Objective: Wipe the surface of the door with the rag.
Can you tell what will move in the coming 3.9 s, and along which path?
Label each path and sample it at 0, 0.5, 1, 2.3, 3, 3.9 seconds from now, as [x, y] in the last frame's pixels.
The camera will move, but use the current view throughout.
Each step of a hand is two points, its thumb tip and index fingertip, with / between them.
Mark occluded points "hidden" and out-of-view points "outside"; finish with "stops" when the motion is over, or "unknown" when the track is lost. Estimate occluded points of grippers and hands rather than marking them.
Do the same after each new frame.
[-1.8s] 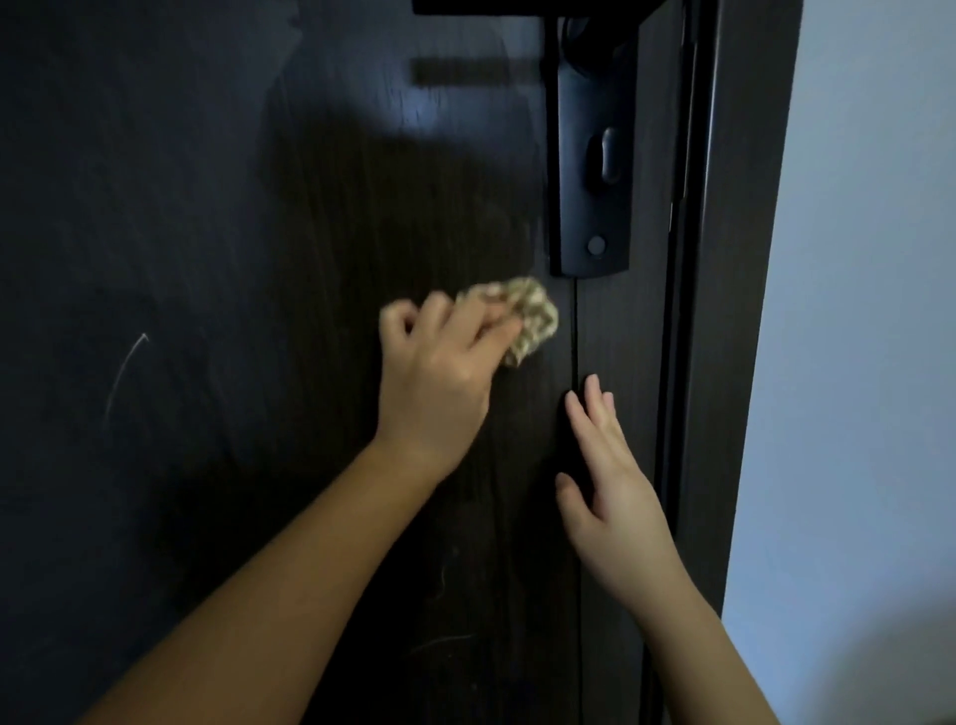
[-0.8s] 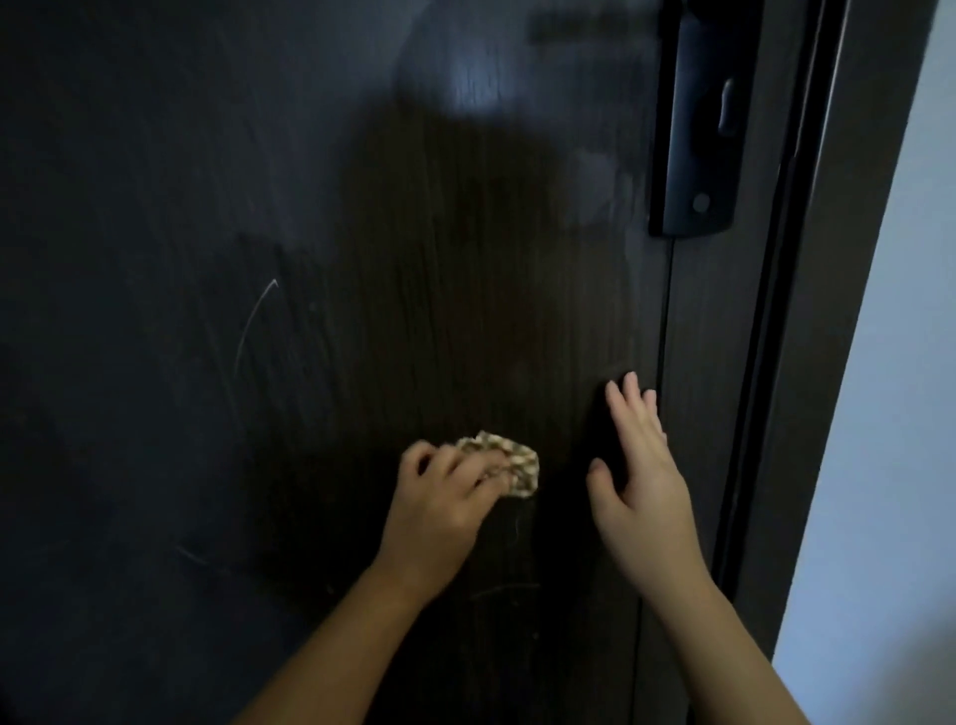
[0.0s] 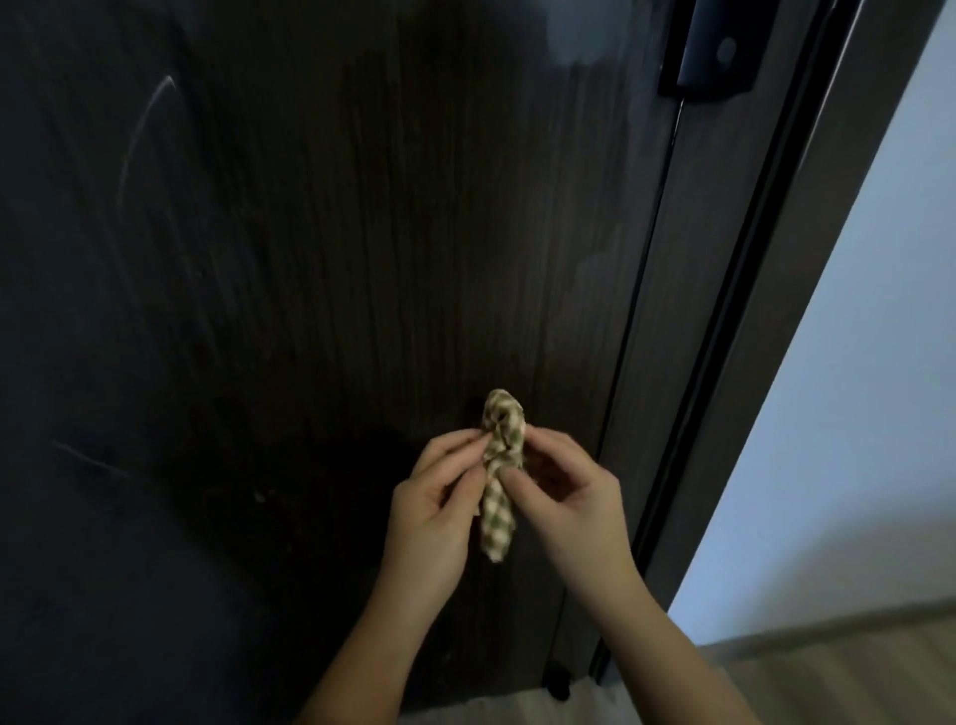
checkered rag: [500, 456] [477, 445] [501, 414] [552, 409] [501, 474] [507, 561]
left hand: [481, 465]/[503, 434] [382, 507]/[357, 427] [339, 504]/[333, 427] [389, 488]/[356, 388] [373, 535]/[355, 447] [475, 603]/[480, 597]
right hand: [504, 469]/[506, 425] [486, 472]/[477, 435] [512, 438]/[508, 403] [569, 428]/[555, 395] [517, 500]/[503, 467] [520, 569]/[528, 561]

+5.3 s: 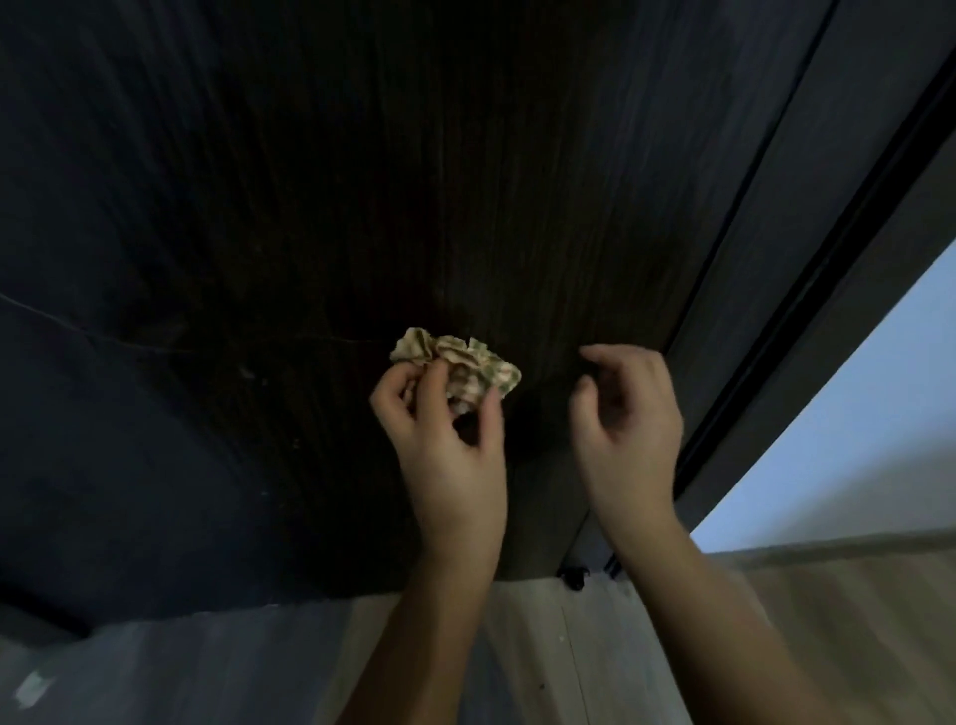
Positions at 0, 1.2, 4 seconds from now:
checkered rag: [457, 369] [513, 365] [504, 531]
left hand: [491, 387]/[453, 355] [487, 396]/[506, 376] [506, 539]/[496, 532]
right hand: [588, 378]/[582, 353] [603, 423]/[641, 342] [558, 541]/[551, 533]

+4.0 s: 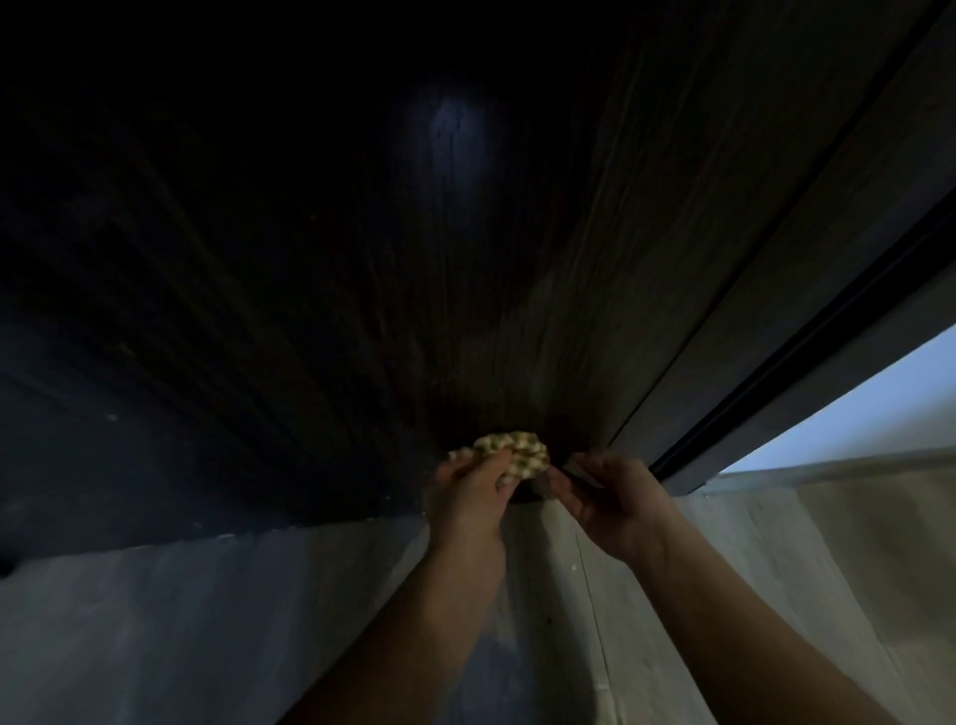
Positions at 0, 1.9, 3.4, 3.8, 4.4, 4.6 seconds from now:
checkered rag: [505, 453] [446, 474] hidden [544, 507] [499, 500] [553, 462]
left hand: [508, 465]/[495, 453] [445, 476]/[436, 469] unknown
right hand: [578, 465]/[569, 455] [545, 483]/[530, 472] [610, 478]/[588, 468] [577, 503]/[565, 499] [526, 493]/[522, 483] [584, 448]/[570, 448]

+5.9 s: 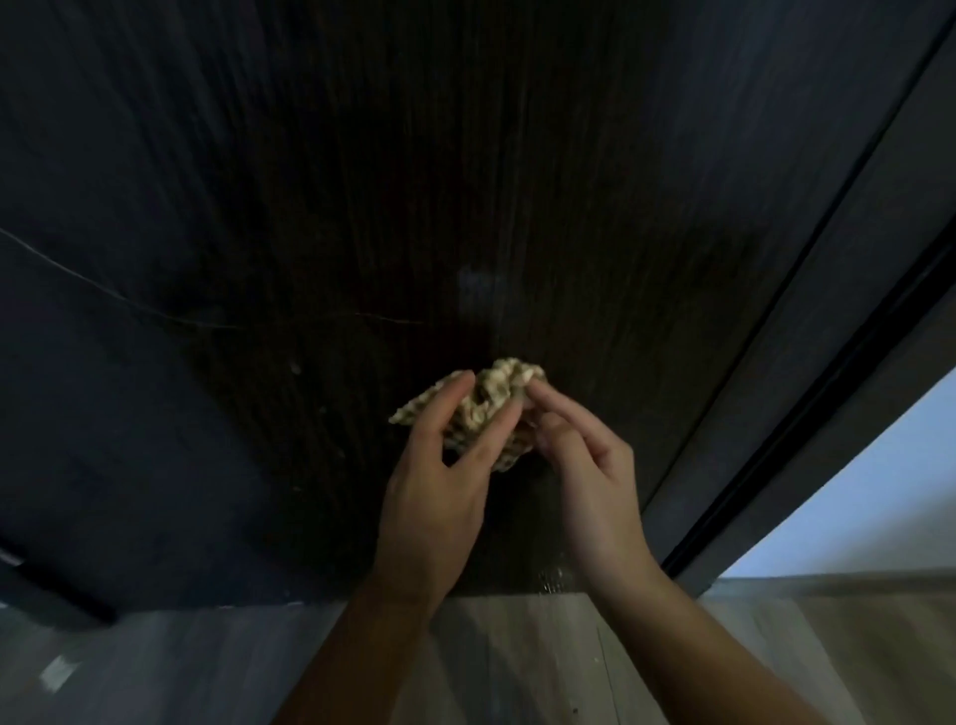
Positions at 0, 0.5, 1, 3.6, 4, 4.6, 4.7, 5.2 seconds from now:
checkered rag: [485, 407] [523, 370] [435, 347] [487, 547] [476, 551] [457, 558] [458, 512] [455, 440]
left hand: [489, 444]/[507, 388] [499, 363]/[508, 358] [418, 356]/[414, 317] [480, 554]/[479, 553] unknown
right hand: [546, 414]/[523, 378] [598, 378]/[607, 293] [580, 417]/[593, 320] [563, 576]/[551, 557] [559, 570]/[552, 561] [554, 564]/[548, 557] [553, 562]/[548, 555] [550, 534]/[546, 525]

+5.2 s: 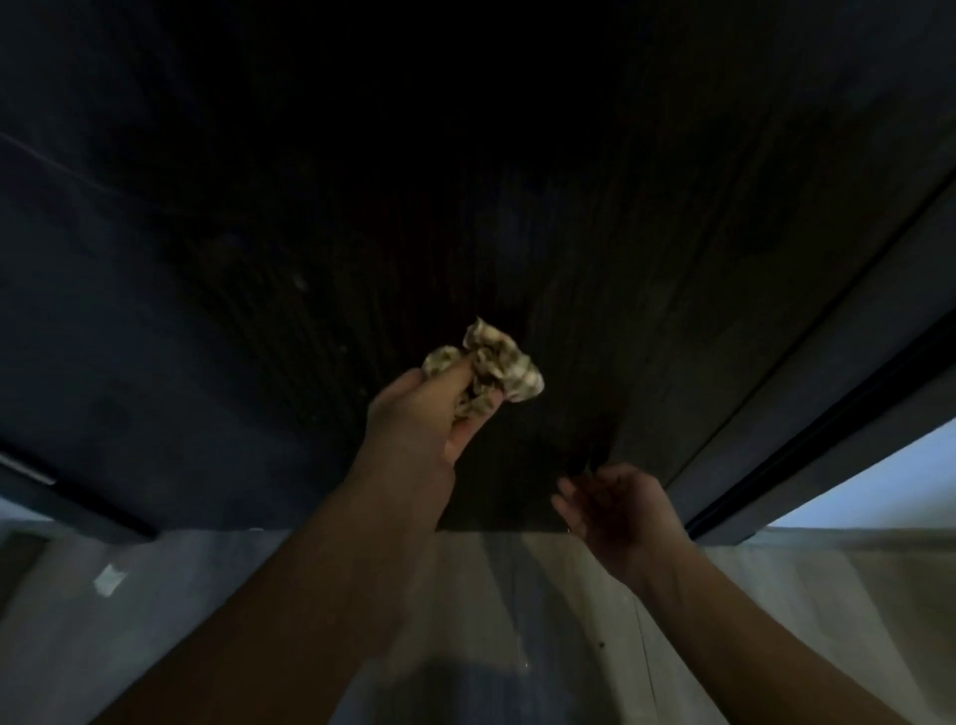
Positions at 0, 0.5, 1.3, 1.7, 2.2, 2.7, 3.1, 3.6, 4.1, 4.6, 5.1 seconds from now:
checkered rag: [487, 369] [498, 350] [545, 77] hidden hidden hidden hidden hidden hidden hidden hidden
left hand: [473, 364]/[476, 357] [478, 335]/[493, 317] [223, 222]/[217, 32] outside outside unknown
right hand: [590, 475]/[586, 466] [576, 343]/[565, 313] [459, 113]/[407, 83] unknown

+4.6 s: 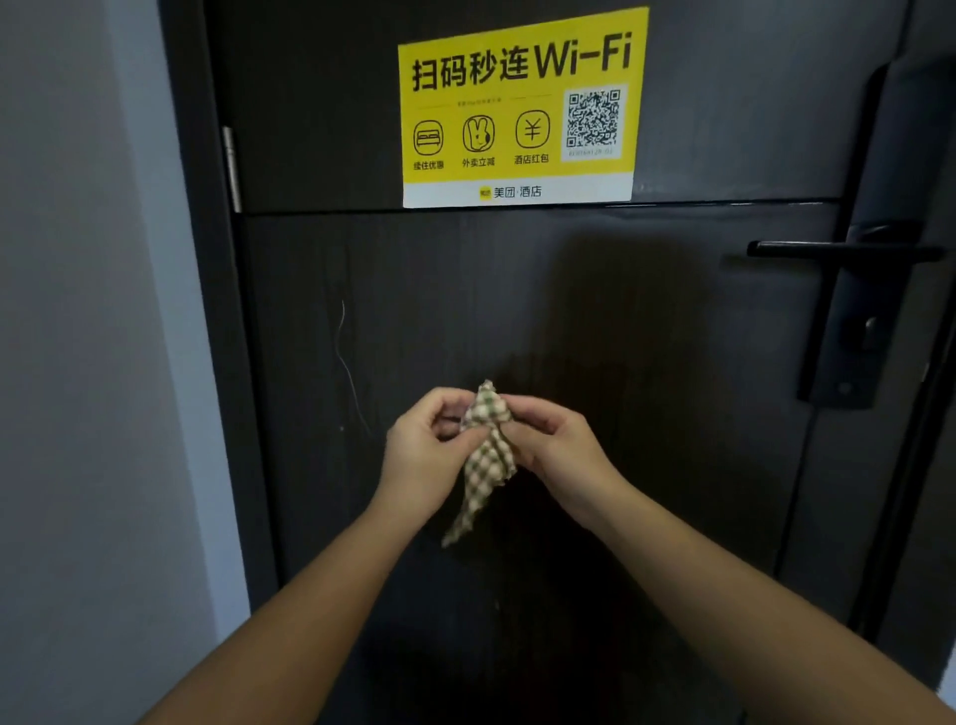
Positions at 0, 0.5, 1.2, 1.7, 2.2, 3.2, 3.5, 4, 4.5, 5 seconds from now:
checkered rag: [485, 448] [539, 403] [482, 404] [508, 486] [529, 492] [508, 583] [503, 587] [522, 600] [559, 592] [513, 592]
left hand: [488, 431]/[485, 408] [528, 421]/[538, 395] [463, 420]/[478, 393] [490, 492]/[511, 478] [509, 499]/[531, 487] [489, 599]/[509, 580] [485, 598]/[503, 583] [511, 611]/[525, 589] [445, 597]/[441, 576] [434, 610]/[426, 558]
right hand: [495, 428]/[478, 402] [582, 430]/[578, 377] [591, 427]/[579, 375] [589, 439]/[581, 383] [570, 537]/[577, 474] [546, 585]/[557, 531] [542, 614]/[556, 557] [553, 628]/[556, 597] [564, 595]/[569, 576] [515, 611]/[512, 591]

